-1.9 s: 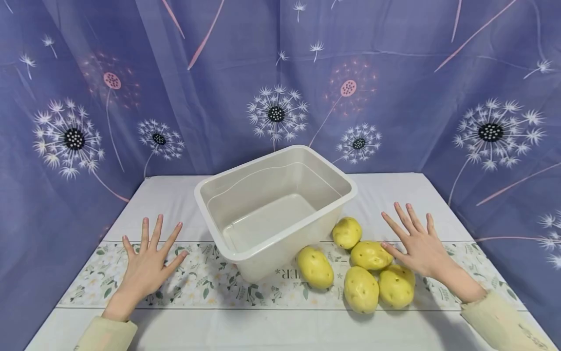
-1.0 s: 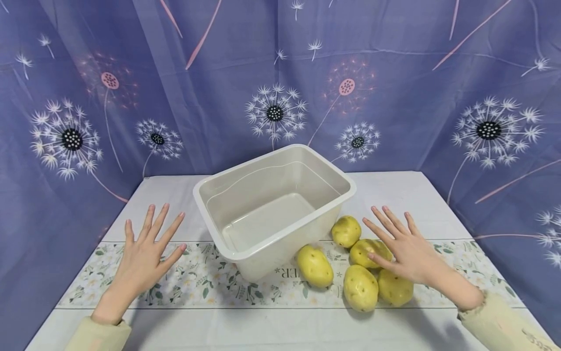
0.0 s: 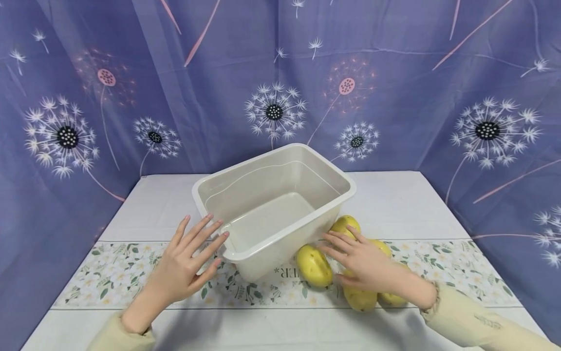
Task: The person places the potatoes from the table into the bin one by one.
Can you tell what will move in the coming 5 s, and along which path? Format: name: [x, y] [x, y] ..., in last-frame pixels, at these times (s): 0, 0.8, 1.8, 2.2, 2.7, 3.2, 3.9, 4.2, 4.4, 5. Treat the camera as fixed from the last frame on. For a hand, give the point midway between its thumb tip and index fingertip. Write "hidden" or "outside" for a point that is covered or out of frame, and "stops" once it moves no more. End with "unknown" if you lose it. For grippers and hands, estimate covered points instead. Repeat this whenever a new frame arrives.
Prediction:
yellow potato: [314, 265] [314, 265] [312, 266] [316, 270] [318, 272] [324, 272] [329, 267] [334, 254] [335, 244] [334, 200]
left hand: [228, 246] [247, 255] stops
right hand: [329, 262] [315, 276] [314, 280] [319, 281] [318, 282] [326, 285] [332, 281] [335, 270] [336, 260] [331, 213]

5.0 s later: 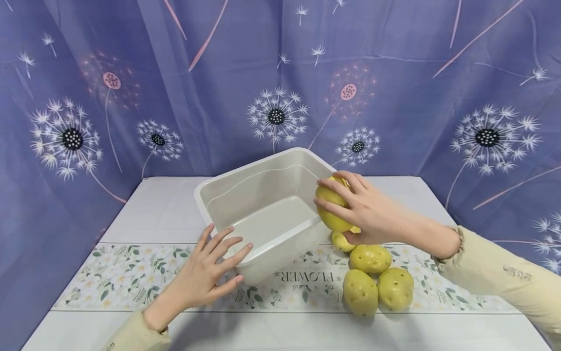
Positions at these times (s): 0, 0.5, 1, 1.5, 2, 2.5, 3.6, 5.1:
yellow potato: [336, 205] [322, 178] [313, 167] [306, 169] [294, 225] stops
left hand: [252, 261] [253, 256] [262, 253] unknown
right hand: [332, 218] [318, 189] [312, 175] [306, 175] [307, 169] [314, 172] [339, 214] [354, 300]

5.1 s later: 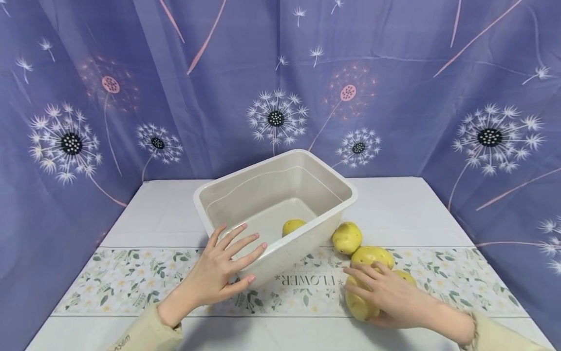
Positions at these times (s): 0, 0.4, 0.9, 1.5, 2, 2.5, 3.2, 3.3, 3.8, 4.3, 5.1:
yellow potato: [361, 297] [361, 298] [361, 297] [363, 277] [364, 236] [339, 182] [303, 161] [302, 160] [276, 223] stops
right hand: [356, 304] [359, 308] [359, 307] [361, 288] [363, 254] [336, 190] [301, 166] [300, 166] [302, 167] [320, 172] [355, 199]

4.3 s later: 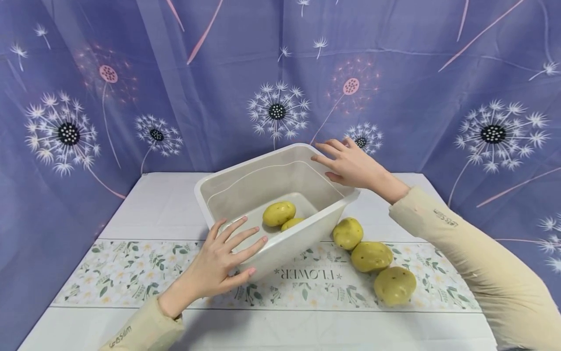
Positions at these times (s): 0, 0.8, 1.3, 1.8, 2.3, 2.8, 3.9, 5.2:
yellow potato: [394, 286] [394, 286] [394, 286] [394, 286] [393, 287] [392, 283] [357, 183] [304, 207]
right hand: [321, 167] [356, 194] [377, 231] [386, 277] [391, 296] [392, 289] [358, 187] [306, 157]

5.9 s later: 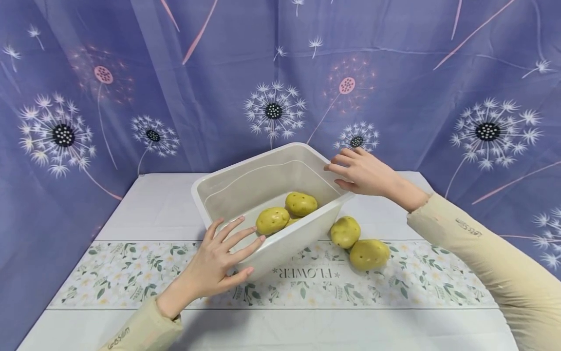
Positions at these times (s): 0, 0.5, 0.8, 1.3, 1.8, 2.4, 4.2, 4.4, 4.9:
yellow potato: [369, 254] [369, 254] [369, 254] [369, 254] [368, 254] [371, 250] [314, 151] [299, 157] [284, 167]
right hand: [334, 176] [362, 193] [376, 212] [370, 247] [366, 260] [369, 256] [313, 155] [299, 160] [284, 169]

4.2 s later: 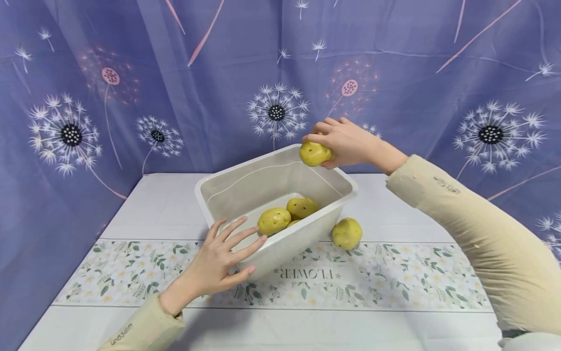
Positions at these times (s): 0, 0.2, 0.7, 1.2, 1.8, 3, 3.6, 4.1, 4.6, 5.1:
yellow potato: [316, 152] [301, 158] [286, 168] [279, 200] stops
right hand: [315, 156] [301, 161] [287, 170] [291, 169] [311, 176] [360, 226] [351, 245] [346, 244] [349, 246] [357, 248]

